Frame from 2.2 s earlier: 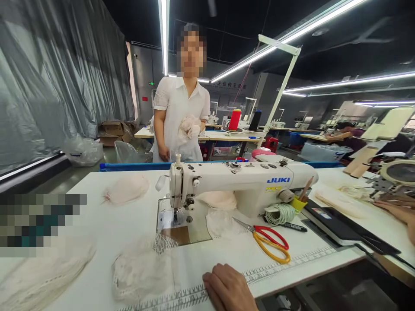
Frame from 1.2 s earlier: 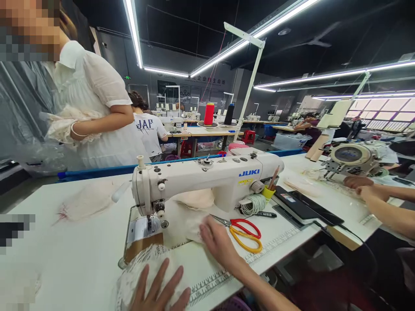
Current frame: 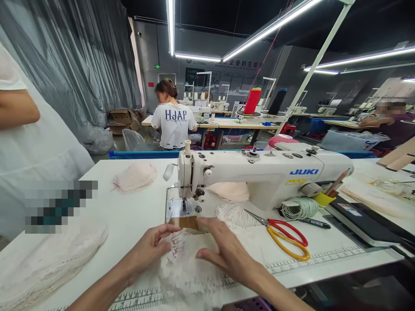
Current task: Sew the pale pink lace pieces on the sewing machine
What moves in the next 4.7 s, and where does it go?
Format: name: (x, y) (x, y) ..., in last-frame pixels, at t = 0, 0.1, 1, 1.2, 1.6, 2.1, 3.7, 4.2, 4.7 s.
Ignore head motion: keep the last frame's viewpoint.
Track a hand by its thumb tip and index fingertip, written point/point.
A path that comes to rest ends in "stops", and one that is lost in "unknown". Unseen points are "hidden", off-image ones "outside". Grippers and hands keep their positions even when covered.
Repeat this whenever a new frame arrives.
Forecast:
pale pink lace cup piece: (187, 268) (187, 271) (190, 271) (185, 276) (181, 277) (182, 271) (186, 230) (187, 216) (186, 213)
left hand: (180, 240)/(182, 228) (180, 242)/(182, 227) (180, 236)/(182, 224) (172, 251)/(175, 235) (182, 246)/(180, 243) (186, 243)/(176, 252) (179, 219)/(188, 219) (186, 221)/(186, 227) (178, 219)/(183, 228)
right hand: (200, 250)/(199, 220) (186, 253)/(186, 228) (189, 229)/(192, 236) (191, 240)/(194, 248) (191, 241)/(193, 245) (191, 247)/(191, 244) (189, 226)/(190, 217) (188, 249)/(192, 228) (191, 231)/(190, 230)

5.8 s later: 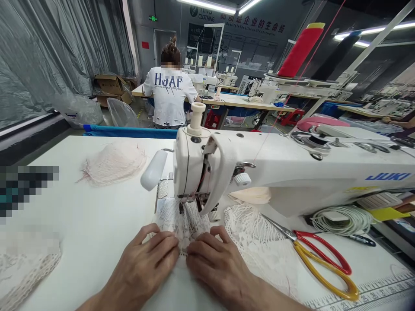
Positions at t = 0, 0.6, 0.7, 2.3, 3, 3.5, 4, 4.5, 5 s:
pale pink lace cup piece: (183, 226) (180, 219) (177, 213) (176, 211) (170, 198) (165, 219) (125, 292) (126, 294) (144, 264)
left hand: (173, 250)/(182, 251) (179, 252)/(187, 244) (181, 241)/(188, 237) unknown
right hand: (194, 257)/(189, 265) (178, 293)/(187, 249) (179, 288)/(187, 238) (182, 253)/(195, 238) (187, 239)/(191, 222) (156, 307)/(173, 252) outside/(172, 310) (186, 290)/(177, 287) (193, 253)/(190, 258)

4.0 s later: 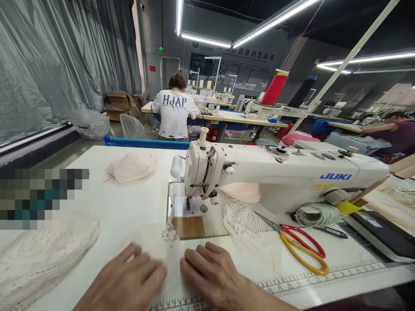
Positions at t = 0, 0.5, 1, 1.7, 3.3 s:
pale pink lace cup piece: (156, 251) (153, 258) (165, 239) (165, 241) (166, 201)
left hand: (154, 265)/(170, 274) (175, 224)/(180, 223) (184, 205)/(184, 206) (185, 210)/(185, 210) unknown
right hand: (192, 266)/(186, 269) (197, 252)/(189, 256) (201, 231)/(198, 237) (199, 239)/(197, 245) (192, 253)/(191, 221)

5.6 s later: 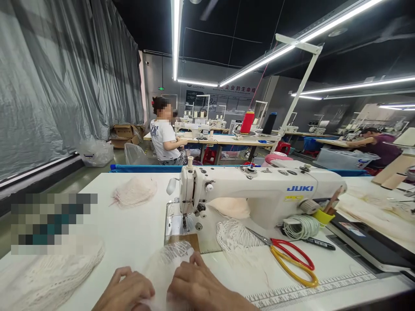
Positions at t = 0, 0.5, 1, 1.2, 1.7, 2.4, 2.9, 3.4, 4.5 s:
pale pink lace cup piece: (167, 268) outside outside outside outside outside outside outside outside

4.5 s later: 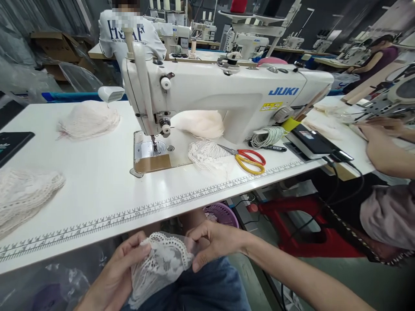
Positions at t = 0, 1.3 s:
pale pink lace cup piece: (159, 266) (149, 262)
left hand: (156, 243)/(144, 250) (126, 242)/(125, 228)
right hand: (203, 281)/(189, 261) (208, 280)/(181, 245)

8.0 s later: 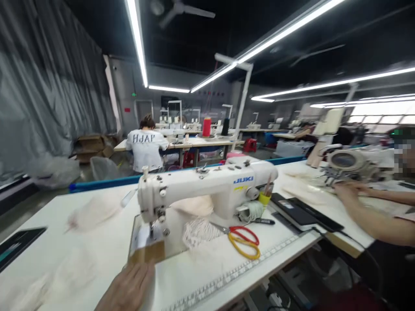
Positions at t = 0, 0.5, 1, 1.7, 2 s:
left hand: (144, 283)/(156, 272) (196, 189)/(208, 184) (202, 171)/(206, 173) (208, 156)/(212, 159) (205, 159)/(208, 167)

